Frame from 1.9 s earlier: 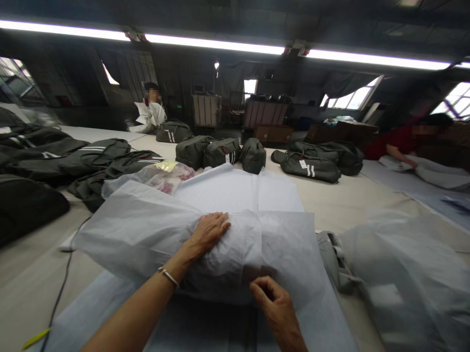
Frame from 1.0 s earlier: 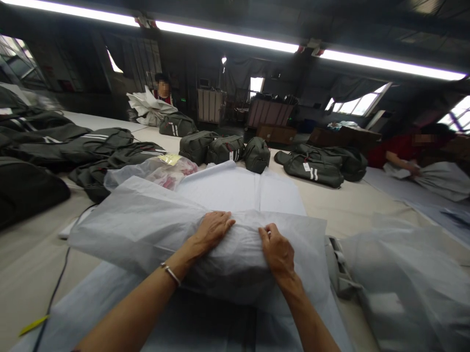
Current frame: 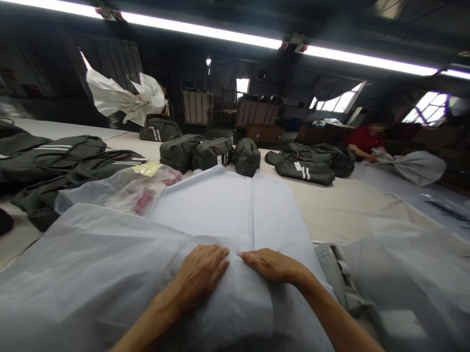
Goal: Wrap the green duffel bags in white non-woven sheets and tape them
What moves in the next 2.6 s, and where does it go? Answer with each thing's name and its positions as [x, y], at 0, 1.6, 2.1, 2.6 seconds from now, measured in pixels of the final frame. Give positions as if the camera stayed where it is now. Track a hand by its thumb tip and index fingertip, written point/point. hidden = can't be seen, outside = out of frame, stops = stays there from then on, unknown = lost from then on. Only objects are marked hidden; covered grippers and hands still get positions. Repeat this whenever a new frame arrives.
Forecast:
duffel bag wrapped in white sheet: [198, 298] hidden [219, 321] [166, 335]
piece of clear tape: hidden hidden [367, 312] [301, 249]
right hand: [244, 258]/[251, 267] [365, 288]/[363, 293] [372, 316]/[376, 328] [303, 254]/[312, 262]

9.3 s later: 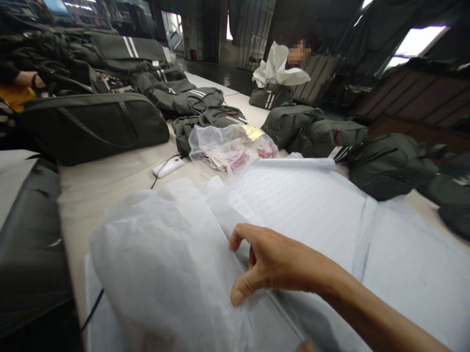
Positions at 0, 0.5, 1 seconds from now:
right hand: [236, 310]/[237, 253] [257, 261]/[253, 213] [315, 244]/[314, 208]

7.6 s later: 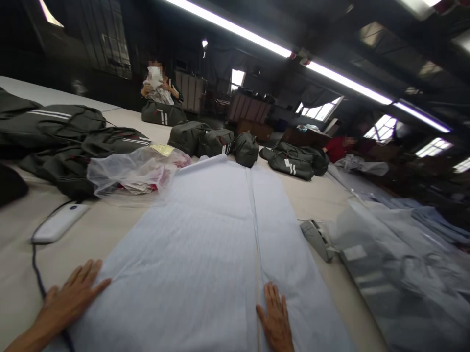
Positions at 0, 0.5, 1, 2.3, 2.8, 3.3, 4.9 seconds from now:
wide white non-woven sheet: hidden [195, 239] [198, 242] [176, 233] stops
narrow white non-woven sheet: [288, 259] [283, 252] [288, 261] [268, 235] [268, 226] stops
right hand: [259, 304]/[262, 286] [272, 307]/[272, 292] [272, 307]/[273, 293] unknown

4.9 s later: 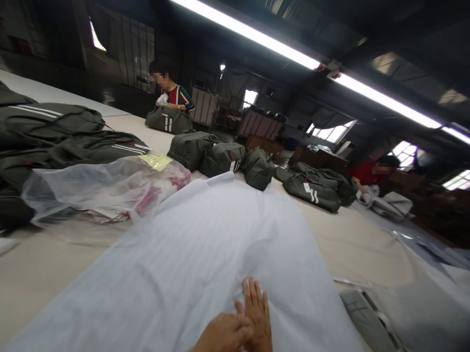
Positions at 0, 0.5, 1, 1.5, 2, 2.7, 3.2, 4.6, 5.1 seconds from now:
piece of clear tape: hidden hidden hidden hidden hidden hidden hidden [392, 343] [335, 286]
left hand: [251, 341]/[261, 324] [258, 236]/[257, 225] [255, 232]/[254, 224] [250, 230]/[252, 220] [253, 230]/[252, 219] [252, 230]/[253, 224] [252, 228]/[251, 227] stops

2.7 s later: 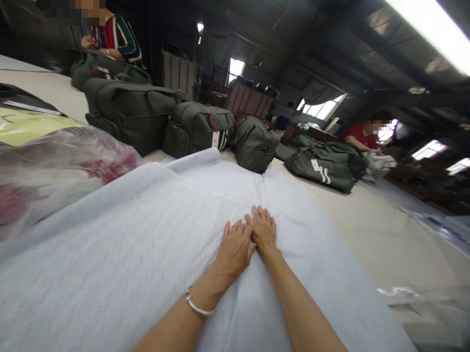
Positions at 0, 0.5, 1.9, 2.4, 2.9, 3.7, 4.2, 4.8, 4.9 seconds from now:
piece of clear tape: hidden hidden outside outside [349, 285] [237, 209] [235, 208] [243, 211] [243, 211]
left hand: [253, 243]/[253, 232] [253, 241]/[251, 239] [255, 239]/[250, 240] [253, 241]/[250, 240] [252, 244]/[249, 231] [255, 244]/[247, 223] stops
right hand: [248, 217]/[254, 208] [469, 340]/[446, 323] outside unknown

